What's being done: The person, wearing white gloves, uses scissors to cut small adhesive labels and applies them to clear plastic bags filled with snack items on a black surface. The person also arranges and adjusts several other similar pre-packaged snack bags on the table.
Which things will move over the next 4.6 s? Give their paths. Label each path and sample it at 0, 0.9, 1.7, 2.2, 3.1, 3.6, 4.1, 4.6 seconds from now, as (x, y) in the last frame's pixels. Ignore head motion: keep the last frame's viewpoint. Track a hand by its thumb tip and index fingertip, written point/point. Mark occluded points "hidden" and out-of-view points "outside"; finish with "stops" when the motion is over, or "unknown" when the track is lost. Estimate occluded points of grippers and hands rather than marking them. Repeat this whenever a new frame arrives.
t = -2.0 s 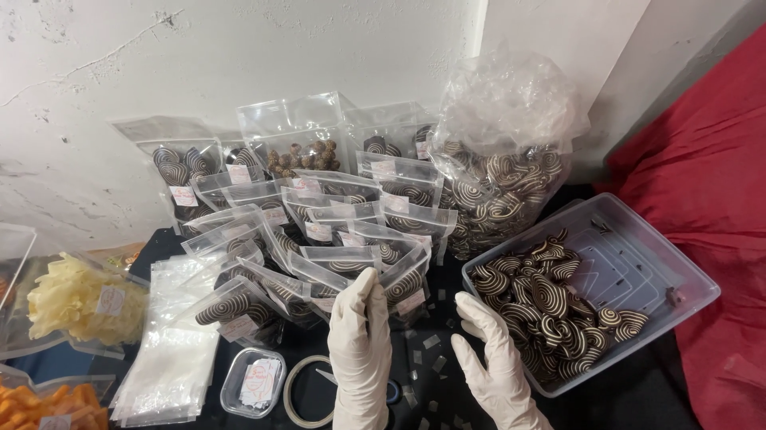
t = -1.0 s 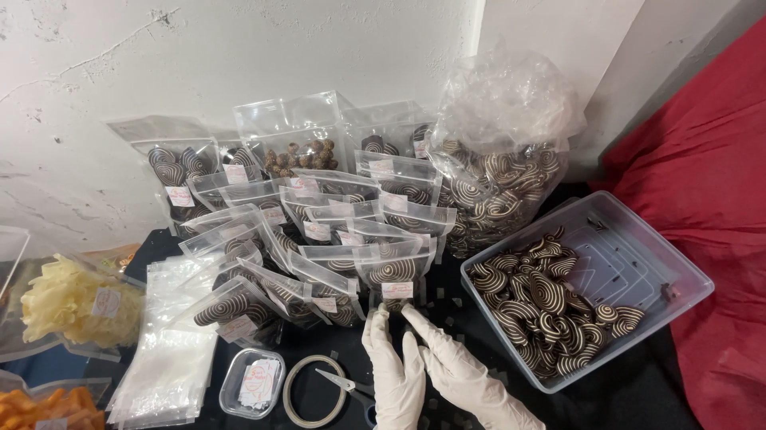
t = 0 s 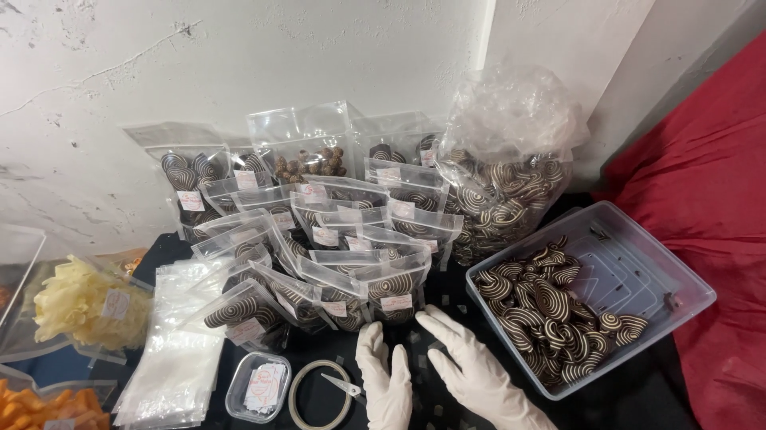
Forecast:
left hand: (399, 350)/(378, 326) (421, 346)/(399, 324) (420, 346)/(401, 325) (422, 346)/(403, 324) (424, 347)/(405, 325) (427, 348)/(405, 323) (415, 341)/(401, 328) (412, 350)/(396, 327)
right hand: (432, 351)/(420, 314) (425, 221)/(419, 213) (380, 183)/(360, 179) (377, 185)/(388, 195) (335, 196)/(341, 208) (338, 197)/(335, 199) (396, 212)/(378, 198) (440, 219)/(422, 199)

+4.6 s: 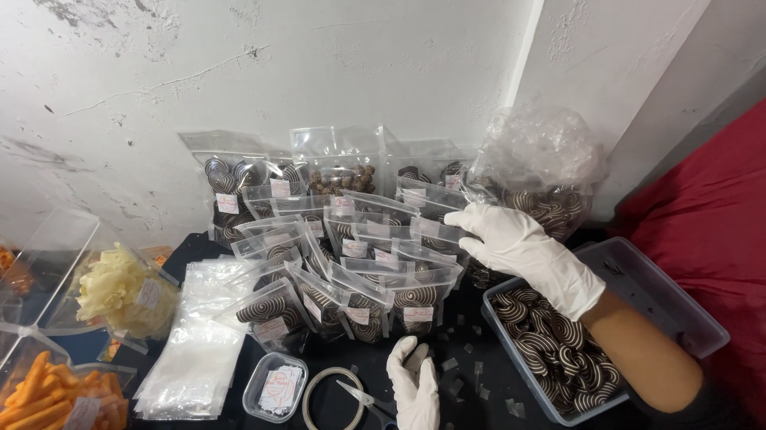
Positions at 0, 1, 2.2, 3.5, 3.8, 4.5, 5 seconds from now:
stack of empty plastic bags: (200, 338) (200, 338) (191, 335) hidden hidden (173, 361) (173, 361)
small tub of labels: (275, 387) (275, 387) (275, 387) (275, 387) (275, 387) (275, 387) (309, 414)
roll of clear tape: (334, 400) (334, 400) (334, 400) (334, 400) (337, 404) (342, 411) (363, 396)
left hand: (426, 363)/(412, 340) (320, 375)/(315, 371) (137, 378)/(117, 382) unknown
right hand: (463, 239)/(446, 219) (450, 340)/(437, 319) (211, 383)/(226, 374) unknown

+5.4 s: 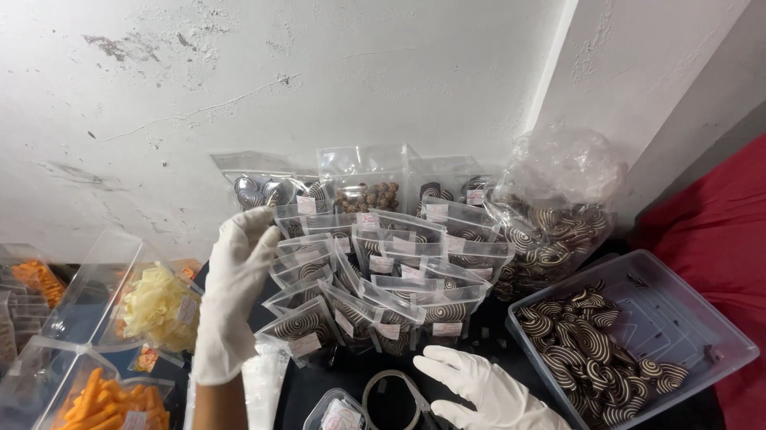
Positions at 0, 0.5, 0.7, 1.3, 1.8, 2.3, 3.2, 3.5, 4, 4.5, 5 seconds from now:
labelled pouch of spiral cookies: (292, 221) (293, 223) (290, 222) (265, 232) (258, 227) stops
labelled pouch of spiral cookies: (303, 247) (303, 247) (303, 247) (303, 247) (303, 247) (275, 257) (256, 263) (252, 264) (247, 246) stops
left hand: (278, 232)/(273, 218) (284, 218)/(283, 221) (284, 220)/(282, 223) (239, 228)/(239, 225) (251, 239)/(245, 228) (240, 244)/(208, 220) (229, 257)/(206, 244) (231, 268)/(207, 273) (259, 285)/(259, 293) (279, 288)/(279, 287) (287, 288)/(284, 286)
right hand: (437, 405)/(418, 361) (429, 362)/(413, 344) (393, 315)/(382, 278) (392, 322)/(379, 279) (395, 326)/(379, 281) (398, 328)/(382, 282) (398, 330)/(382, 284) (397, 330)/(382, 284) (386, 322)/(376, 282) (331, 252)/(313, 229) (308, 248)/(302, 237)

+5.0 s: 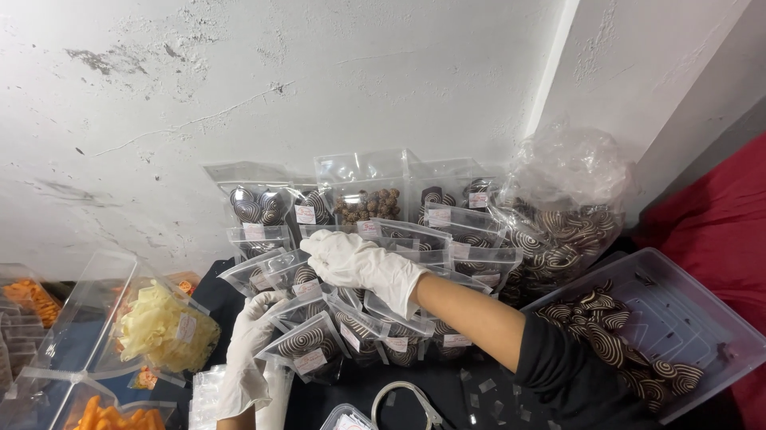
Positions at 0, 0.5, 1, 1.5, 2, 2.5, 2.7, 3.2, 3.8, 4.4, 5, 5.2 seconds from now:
labelled pouch of spiral cookies: (299, 279) (261, 299) (251, 301) (237, 292) stops
labelled pouch of spiral cookies: (300, 309) (300, 309) (296, 324) (267, 329) (250, 325) (234, 330) stops
labelled pouch of spiral cookies: (330, 246) (330, 246) (330, 246) (330, 246) (330, 246) (330, 246) (330, 246) (330, 246) (316, 248) (321, 243) (305, 237) (305, 237)
left hand: (290, 303)/(287, 301) (246, 316)/(244, 309) (234, 315)/(235, 306) (247, 312)/(238, 304) (269, 339)/(237, 315) (282, 344)/(253, 326) (282, 344)/(251, 329) (266, 348)/(224, 318) (260, 368)/(203, 335) (246, 366)/(188, 329) (259, 279)/(262, 250) (268, 274)/(267, 252)
right hand: (311, 261)/(304, 249) (289, 281)/(273, 268) (307, 309)/(291, 308) (284, 306)/(279, 310) (273, 303)/(271, 300) (329, 332)/(319, 338) (348, 326)/(332, 334) (309, 283)/(299, 270) (319, 224)/(328, 223) (328, 214)/(337, 220) (333, 270)/(355, 279) (344, 296)/(355, 300)

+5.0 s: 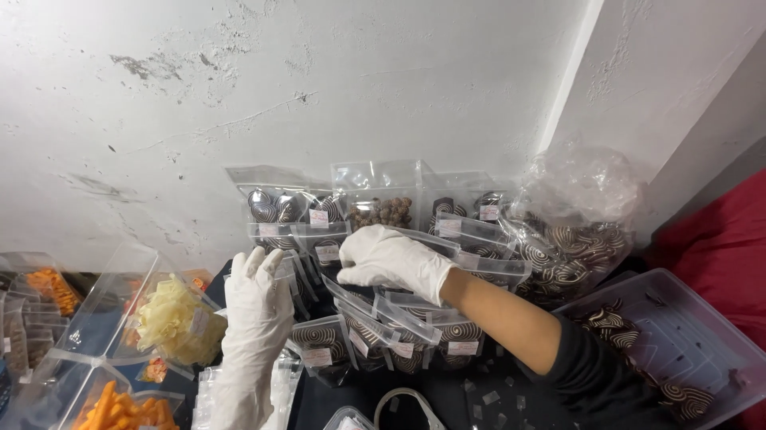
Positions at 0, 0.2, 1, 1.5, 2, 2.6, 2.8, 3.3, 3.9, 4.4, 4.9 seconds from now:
labelled pouch of spiral cookies: (317, 343) (317, 343) (317, 343) (317, 343) (317, 343) (317, 343) (317, 343) (317, 343) (325, 378) (326, 327) (319, 324)
labelled pouch of spiral cookies: (365, 333) (365, 333) (365, 333) (365, 333) (365, 333) (365, 333) (365, 333) (369, 336) (331, 300) (321, 284) (321, 284)
labelled pouch of spiral cookies: (349, 297) (352, 300) (328, 275) (327, 269) (326, 270) (324, 270) (327, 271) (324, 266) (324, 266) (320, 256) (323, 253)
left hand: (273, 278)/(277, 251) (281, 275)/(280, 253) (287, 274)/(269, 252) (311, 272)/(286, 234) (322, 287)/(306, 221) (306, 243)/(292, 221) (312, 243)/(299, 219) (316, 321)/(325, 341) (308, 348)/(318, 349) (324, 291)/(314, 303) (319, 318)/(316, 275)
right hand: (344, 274)/(365, 284) (354, 300)/(364, 304) (329, 260)/(333, 260) (332, 262)/(335, 253) (326, 266)/(316, 246) (329, 275)/(321, 251) (330, 270)/(324, 238) (365, 322)/(387, 313) (320, 270)/(324, 271) (329, 259)/(325, 253) (408, 288)/(415, 294)

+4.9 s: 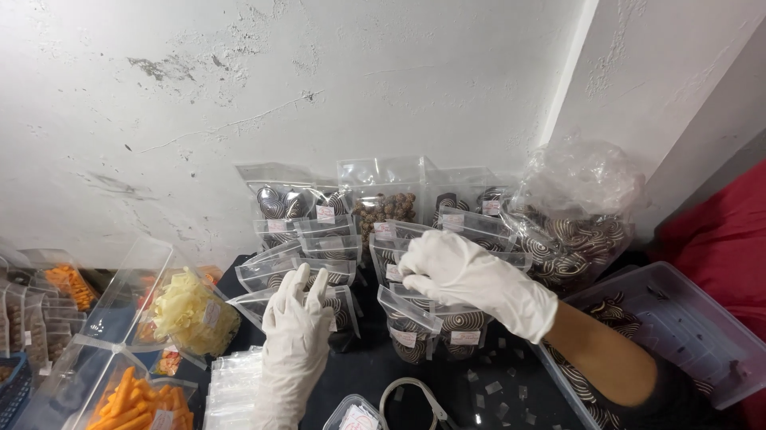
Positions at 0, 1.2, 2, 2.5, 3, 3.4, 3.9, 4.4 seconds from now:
labelled pouch of spiral cookies: (409, 325) (381, 345) (376, 338) (377, 339) (376, 342) (376, 341) (374, 339) (368, 344)
labelled pouch of spiral cookies: (393, 265) (397, 266) (375, 262) (370, 250) stops
labelled pouch of spiral cookies: hidden (429, 282) (425, 277) (422, 275) (402, 278) (383, 274) (375, 280) (375, 277)
left hand: (324, 312)/(321, 270) (408, 347)/(347, 329) (403, 344)/(342, 319) (403, 346)/(342, 323) (398, 348)/(340, 322) (399, 349)/(342, 326) (400, 349)/(339, 325) (394, 352)/(334, 333)
right hand: (409, 282)/(416, 287) (387, 242)/(380, 232) (361, 246)/(372, 242) (418, 252)/(410, 250) (398, 253)/(404, 265) (377, 245)/(383, 253) (375, 255)/(364, 243) (415, 297)/(429, 298)

